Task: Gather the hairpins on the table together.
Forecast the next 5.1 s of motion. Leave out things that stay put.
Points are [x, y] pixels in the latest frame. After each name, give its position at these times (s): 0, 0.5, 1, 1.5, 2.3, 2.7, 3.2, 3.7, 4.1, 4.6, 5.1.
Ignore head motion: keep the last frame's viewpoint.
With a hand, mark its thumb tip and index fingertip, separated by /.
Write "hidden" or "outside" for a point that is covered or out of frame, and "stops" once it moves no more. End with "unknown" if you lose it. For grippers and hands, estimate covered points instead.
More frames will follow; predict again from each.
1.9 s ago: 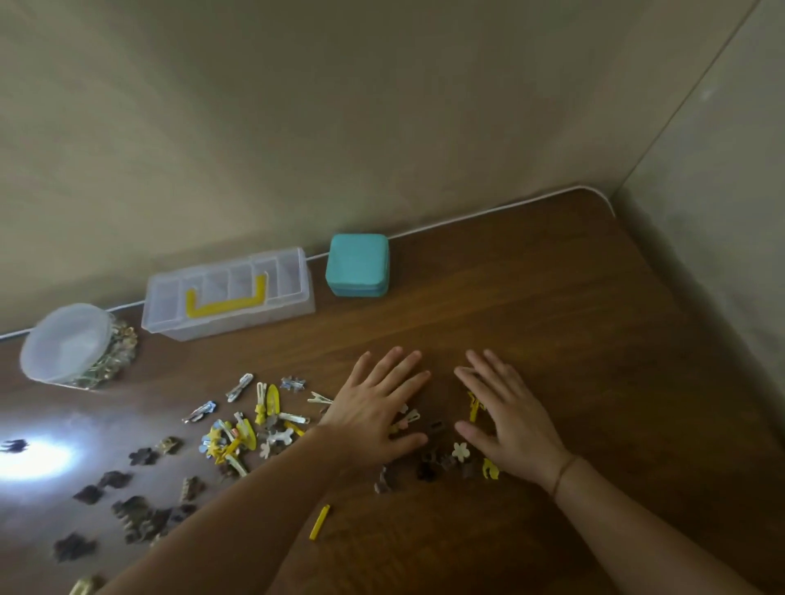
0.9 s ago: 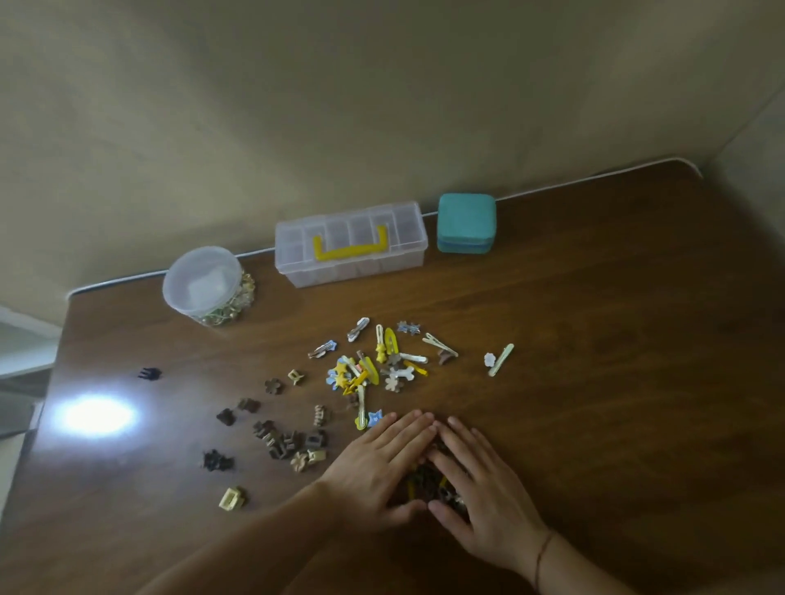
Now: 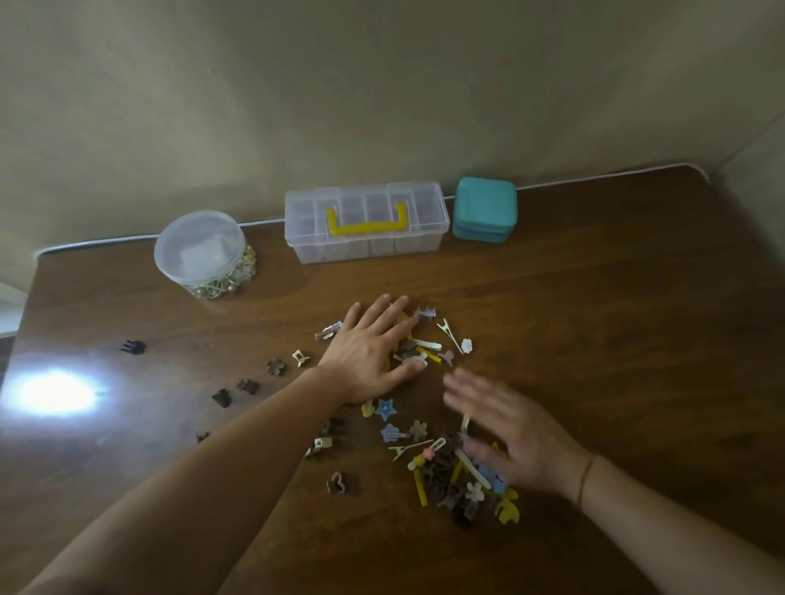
pile of assorted hairpins: [442, 448] [435, 448] [437, 484] [419, 475] [409, 474] [376, 465] [386, 478] [404, 487] [418, 504] [421, 536] [380, 475]
blue snap hair clip: hidden [354, 345] [354, 360] [352, 362] hidden hidden hidden hidden [390, 410] [396, 420] [402, 429]
left hand: [422, 360]/[418, 311] [401, 396]/[401, 357] [410, 464]/[412, 394] [219, 439]/[210, 378] [367, 495]/[372, 414] [144, 334]/[123, 316] [341, 436]/[338, 369] [406, 475]/[395, 404] [421, 504]/[410, 432] [423, 481]/[411, 414] [384, 420]/[375, 375]
right hand: [460, 434]/[441, 389] [433, 407]/[410, 363] [438, 489]/[406, 433] [317, 369]/[304, 320] [377, 382]/[373, 338] [376, 380]/[372, 337] [451, 457]/[453, 404] [424, 499]/[424, 433] [432, 524]/[429, 455] [420, 485]/[414, 414] [439, 438]/[440, 374]

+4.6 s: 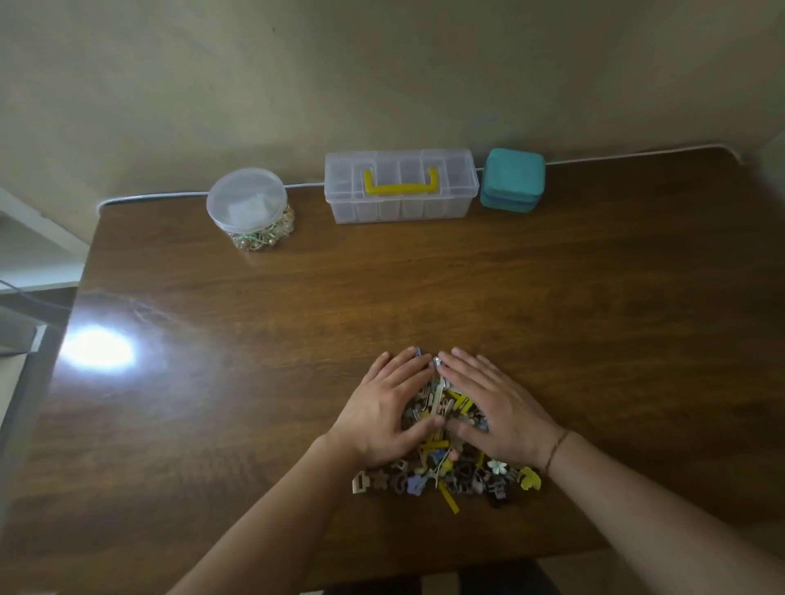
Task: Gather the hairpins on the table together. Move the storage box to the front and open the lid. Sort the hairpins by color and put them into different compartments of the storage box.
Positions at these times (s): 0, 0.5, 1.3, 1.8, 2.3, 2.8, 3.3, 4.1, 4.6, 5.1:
clear storage box with yellow handle: [400, 185] [400, 185] [402, 239] [428, 255] [433, 257] [433, 269] [432, 304] [426, 308] [413, 311] [401, 303]
pile of assorted hairpins: [444, 442] [414, 373] stops
left hand: [444, 413]/[434, 359] [412, 353]/[404, 318] [339, 259]/[319, 245] [443, 196]/[411, 189] [394, 290]/[360, 197] [395, 327]/[343, 240] [384, 353]/[337, 253] [386, 363]/[335, 265] [375, 372]/[320, 271] [367, 354]/[335, 263]
right hand: [441, 418]/[436, 359] [461, 374]/[464, 320] [458, 273]/[464, 230] [399, 396]/[388, 342] [490, 329]/[495, 319] [476, 282]/[485, 279] [472, 325]/[482, 335] [402, 341]/[409, 357] [460, 266]/[454, 259] [422, 406]/[416, 397]

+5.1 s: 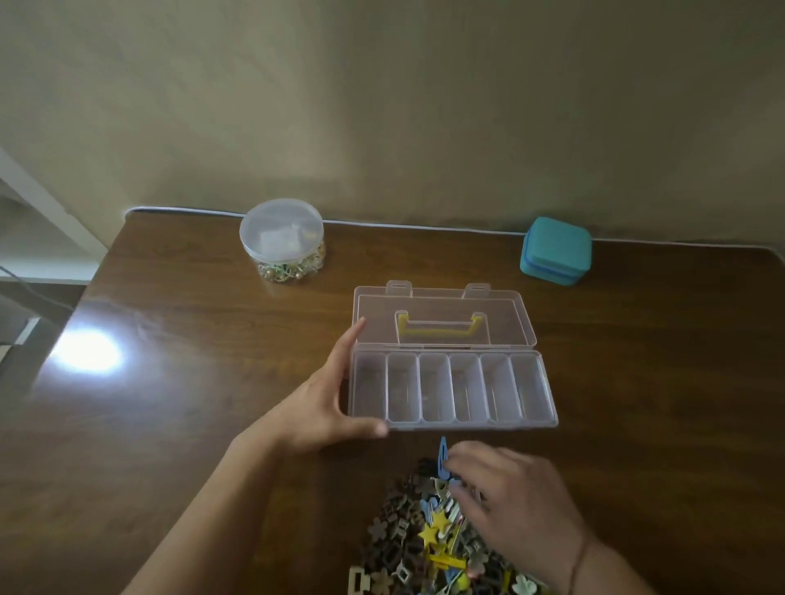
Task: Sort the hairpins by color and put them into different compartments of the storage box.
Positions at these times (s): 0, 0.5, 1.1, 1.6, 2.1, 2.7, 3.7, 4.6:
clear storage box with yellow handle: [450, 382] [462, 410] [448, 476] stops
blue snap hair clip: [443, 456] [444, 455] [372, 441] stops
white hair clip with pale ornament: hidden hidden [451, 499] [448, 498] [453, 499] [376, 465] stops
light blue bow hair clip: [428, 507] [428, 507] [428, 507] [428, 507] [428, 507] [428, 507] [430, 515] [396, 405]
left hand: [394, 428]/[370, 315] [365, 382]/[374, 356] [359, 397]/[382, 380] [356, 380]/[378, 371] [361, 374]/[379, 374] [359, 384]/[381, 381] [356, 371]/[381, 376] [359, 375]/[382, 377]
right hand: [446, 499]/[438, 484] [446, 489]/[433, 488] [371, 427]/[366, 422] [451, 493]/[420, 485] [447, 511]/[447, 497] [373, 502]/[385, 497] [412, 536]/[404, 512] [389, 469]/[385, 463]

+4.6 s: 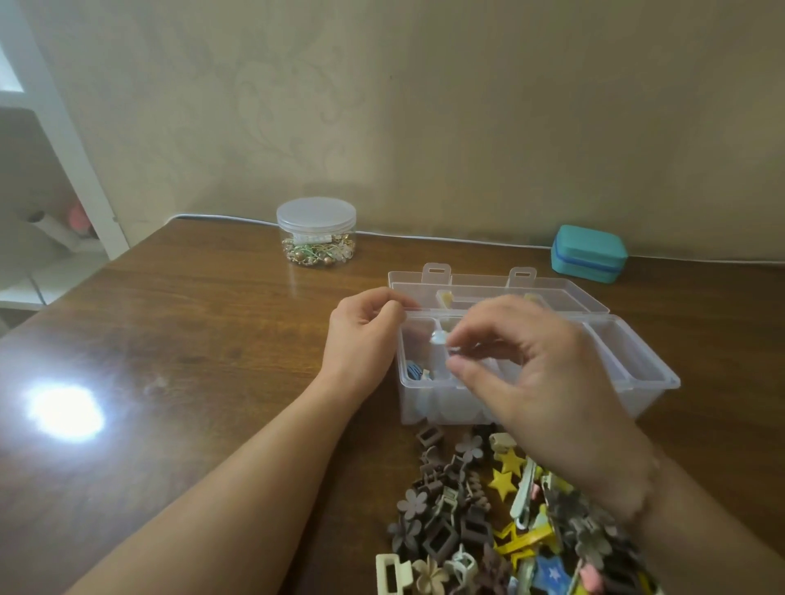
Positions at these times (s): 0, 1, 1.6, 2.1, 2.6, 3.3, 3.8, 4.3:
light blue bow hair clip: [442, 337] [419, 367] hidden hidden hidden hidden hidden hidden
pale green hair clip with pink ornament: [525, 493] [518, 477] [419, 364] [419, 364] [419, 364] hidden hidden hidden
cream long hair clip: hidden hidden [534, 536] hidden hidden [426, 385] stops
yellow star outline hair clip: [525, 540] [525, 540] [525, 540] [525, 540] [525, 540] [525, 540] [506, 510] [418, 348]
right hand: [444, 365]/[440, 350] [501, 480]/[504, 471] [423, 347]/[413, 338] unknown

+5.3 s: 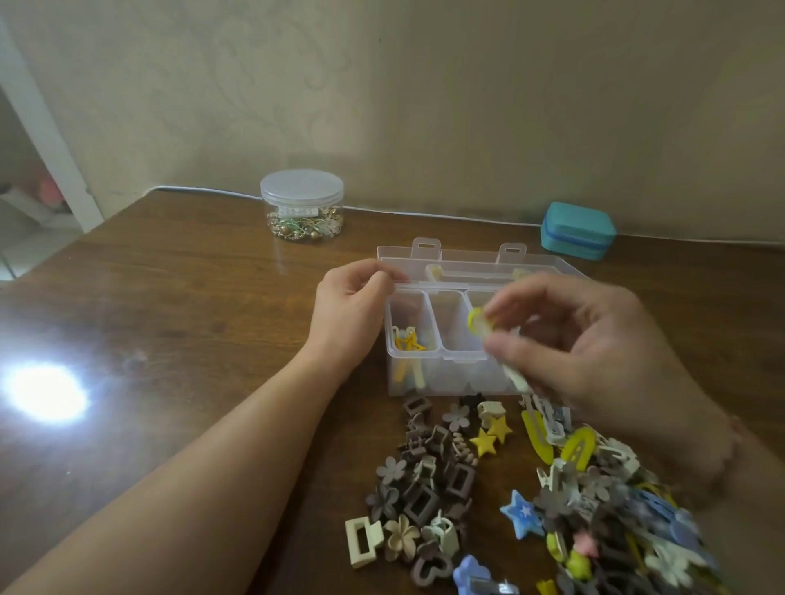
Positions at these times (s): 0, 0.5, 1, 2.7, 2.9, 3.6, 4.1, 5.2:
pale green hair clip with yellow ornament: [493, 341] [445, 344] [445, 344] [445, 344] [445, 344] hidden hidden hidden
lavender flower hair clip: [473, 577] [473, 577] [473, 577] [474, 329] [444, 323] hidden hidden hidden
yellow oval hair clip: [537, 436] [537, 436] [537, 436] [537, 436] [537, 436] [524, 429] [504, 336] [445, 341]
yellow double star hair clip: [491, 436] [491, 436] [491, 436] [491, 436] [491, 436] [491, 436] [491, 436] [502, 468]
right hand: [482, 347]/[482, 327] [518, 409]/[504, 404] unknown

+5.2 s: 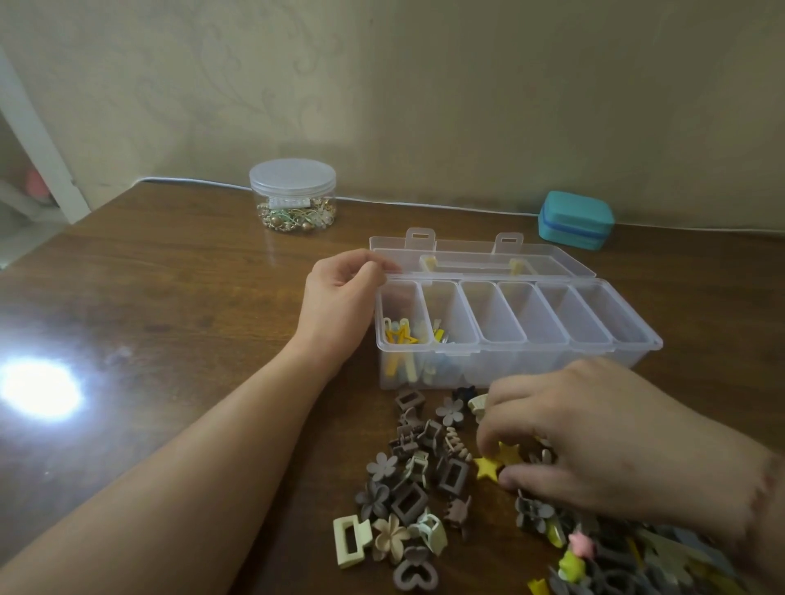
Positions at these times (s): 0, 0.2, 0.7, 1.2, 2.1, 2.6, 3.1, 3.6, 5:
yellow double star hair clip: [497, 462] [501, 470] [466, 393] [439, 334] hidden hidden hidden hidden hidden
white alligator clip with yellow ornament: [550, 511] [550, 511] [550, 511] [551, 495] [439, 322] [447, 330] stops
yellow oval hair clip: [574, 443] [574, 443] [574, 443] [574, 443] [574, 443] [563, 446] [533, 419] [502, 352] [502, 352]
right hand: [473, 486]/[454, 440] [479, 497]/[457, 444] [435, 301]/[457, 307] [535, 465]/[510, 457] [440, 317]/[440, 317] [553, 461]/[520, 432] [527, 421]/[495, 412] [540, 309]/[538, 313] [550, 368]/[537, 367]

